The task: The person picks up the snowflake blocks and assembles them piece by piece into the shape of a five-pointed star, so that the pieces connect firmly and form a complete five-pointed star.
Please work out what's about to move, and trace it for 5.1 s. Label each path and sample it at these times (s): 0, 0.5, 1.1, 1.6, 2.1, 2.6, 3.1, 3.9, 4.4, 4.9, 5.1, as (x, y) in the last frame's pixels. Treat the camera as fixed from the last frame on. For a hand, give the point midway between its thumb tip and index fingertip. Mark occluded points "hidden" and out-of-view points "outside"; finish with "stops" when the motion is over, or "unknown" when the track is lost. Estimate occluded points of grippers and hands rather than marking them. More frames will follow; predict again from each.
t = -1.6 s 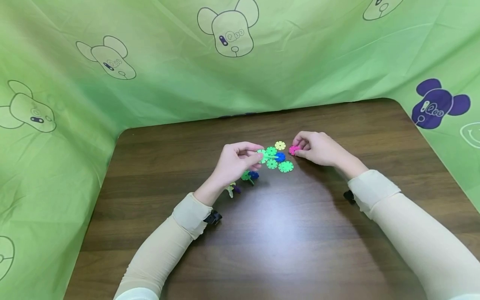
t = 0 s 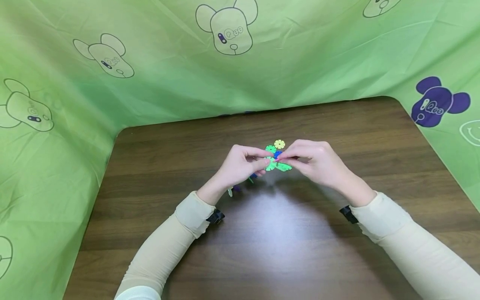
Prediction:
joined green snowflake blocks: (273, 164) (271, 166) (224, 162) (219, 171) (216, 172) stops
pink snowflake block: (277, 159) (277, 160) (232, 160) (225, 169) (223, 169) stops
green snowflake block: (285, 167) (285, 167) (285, 167) (285, 165) (288, 165) (295, 153) (302, 150) (305, 152) (304, 152) (300, 153) (297, 154)
green snowflake block: (271, 149) (271, 149) (271, 149) (271, 149) (271, 149) (271, 149) (271, 149) (273, 148) (278, 145) (284, 152) (283, 152)
left hand: (284, 160) (280, 161) (239, 157) (233, 165) (231, 165) (237, 153) (272, 150) (286, 149) (291, 146) (297, 150) (296, 150)
right hand: (294, 163) (288, 164) (302, 158) (299, 166) (303, 165) (308, 155) (314, 154) (317, 156) (316, 155) (313, 157) (311, 158)

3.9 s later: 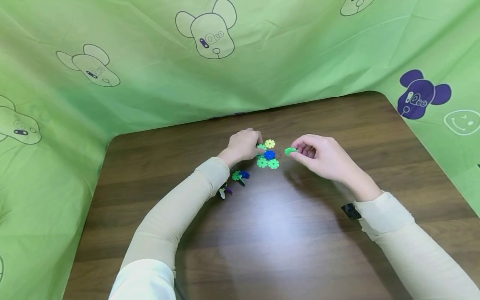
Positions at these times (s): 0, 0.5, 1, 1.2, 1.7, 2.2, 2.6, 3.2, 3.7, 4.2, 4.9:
green snowflake block: (290, 151) (290, 150) (286, 151) (283, 153) (277, 156) (276, 158) (275, 159) (268, 161) (253, 162) (249, 160) (257, 163)
green snowflake block: (261, 148) (266, 145) (271, 152) (269, 152) (266, 156) (265, 157) (265, 159) (257, 161) (243, 162) (239, 160) (248, 162)
left hand: (276, 148) (280, 145) (285, 149) (284, 149) (281, 153) (281, 154) (281, 156) (270, 157) (258, 159) (253, 157) (262, 157)
right hand: (304, 154) (303, 153) (300, 155) (298, 156) (292, 161) (290, 162) (289, 161) (284, 161) (283, 152) stops

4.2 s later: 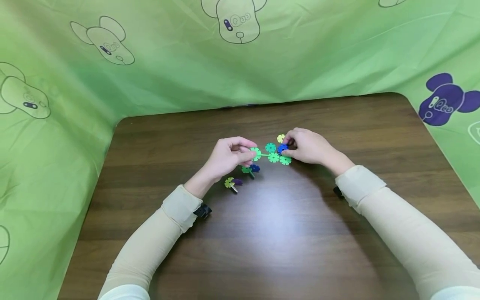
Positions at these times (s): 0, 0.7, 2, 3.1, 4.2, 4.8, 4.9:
green snowflake block: (265, 155) (273, 159) (281, 169) (270, 166) (275, 168) stops
green snowflake block: (256, 154) (264, 157) (272, 165) (261, 161) (267, 164) stops
blue snowflake block: (282, 149) (285, 149) (277, 162) (267, 158) (274, 159) stops
left hand: (269, 152) (278, 153) (286, 160) (275, 157) (279, 159) stops
right hand: (297, 150) (299, 150) (292, 163) (299, 160) (302, 152) stops

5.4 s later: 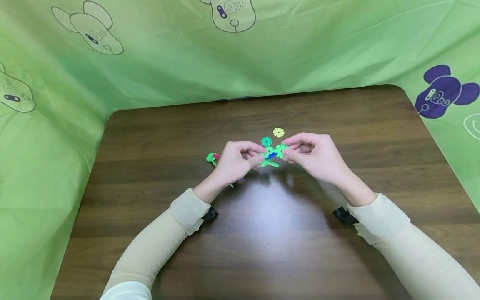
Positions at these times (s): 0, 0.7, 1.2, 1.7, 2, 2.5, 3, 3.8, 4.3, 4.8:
green snowflake block: (273, 163) (257, 167) (232, 179) (225, 185) (227, 183) (240, 173) (260, 165) (264, 162) (259, 162) (257, 166)
green snowflake block: (265, 160) (249, 163) (224, 176) (217, 182) (218, 180) (231, 169) (250, 161) (254, 159) (250, 161) (249, 164)
blue snowflake block: (271, 155) (256, 158) (231, 172) (223, 178) (226, 176) (239, 165) (258, 157) (261, 154) (257, 154) hidden
green snowflake block: (281, 151) (265, 154) (240, 166) (231, 174) (234, 171) (247, 161) (268, 153) (271, 150) (266, 151) (265, 153)
green and blue snowflake assembly: (247, 166) (247, 166) (247, 166) (240, 161) (241, 162) (258, 147) (275, 133) (276, 135) (272, 135) (270, 136)
left hand: (278, 156) (262, 159) (237, 172) (229, 178) (232, 175) (245, 166) (264, 157) (267, 154) (272, 146) (275, 150)
right hand: (295, 150) (284, 146) (263, 153) (255, 164) (258, 165) (272, 148) (286, 133) (292, 132) (287, 134) (285, 137)

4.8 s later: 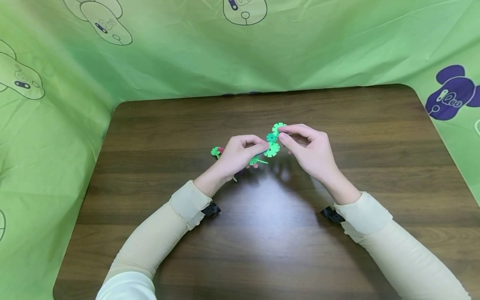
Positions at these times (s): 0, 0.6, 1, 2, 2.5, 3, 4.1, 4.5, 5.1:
green snowflake block: (263, 162) (263, 164) (264, 161) (255, 157) (256, 155) (262, 157) (263, 165) (260, 170) (223, 177)
green snowflake block: (254, 160) (255, 163) (256, 161) (245, 159) (246, 158) (252, 159) (253, 169) (250, 172) (212, 181)
green snowflake block: (271, 149) (272, 152) (272, 150) (258, 144) (259, 142) (265, 144) (265, 152) (262, 156) (221, 164)
green and blue snowflake assembly: (279, 132) (280, 133) (281, 131) (261, 126) (261, 125) (267, 126) (263, 131) (260, 135) (217, 146)
brown snowflake block: hidden hidden hidden (293, 139) (292, 141) (287, 142) (277, 143) (273, 146) (233, 156)
left hand: (281, 147) (282, 149) (283, 146) (267, 141) (268, 140) (274, 141) (284, 138) (280, 142) (239, 149)
right hand: (292, 133) (291, 137) (293, 136) (303, 138) (304, 142) (300, 140) (292, 144) (288, 145) (269, 149)

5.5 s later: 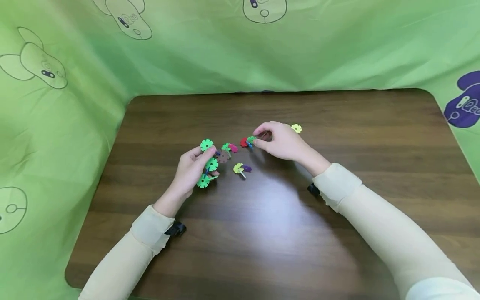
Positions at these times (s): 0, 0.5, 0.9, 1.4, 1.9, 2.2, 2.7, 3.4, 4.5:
green snowflake block: (213, 178) (209, 179) (218, 174) (242, 167) (264, 164) (273, 162) (278, 158) (275, 161) (272, 160)
green snowflake block: (203, 181) (199, 182) (209, 177) (233, 169) (253, 167) (262, 166) (268, 164) (264, 168) (264, 168)
blue snowflake block: (207, 172) (204, 174) (213, 168) (239, 161) (258, 159) (266, 157) (269, 155) (266, 159) (264, 158)
green snowflake block: (212, 164) (209, 166) (218, 160) (244, 153) (264, 150) (270, 148) (271, 145) (268, 150) (264, 148)
green and blue snowflake assembly: (208, 148) (204, 148) (214, 143) (243, 135) (260, 131) (262, 130) (262, 130) (259, 132) (253, 132)
brown snowflake block: (223, 157) (219, 157) (230, 152) (259, 146) (276, 142) (280, 138) (282, 135) (277, 136) (271, 135)
red, blue and green snowflake assembly: (248, 142) (248, 142) (259, 140) (280, 140) (293, 129) (295, 125) (296, 122) (293, 126) (285, 125)
left hand: (229, 150) (225, 150) (236, 146) (264, 140) (283, 136) (286, 135) (286, 133) (288, 138) (279, 135)
right hand: (266, 140) (260, 143) (270, 142) (291, 137) (304, 128) (308, 125) (310, 125) (305, 130) (316, 114)

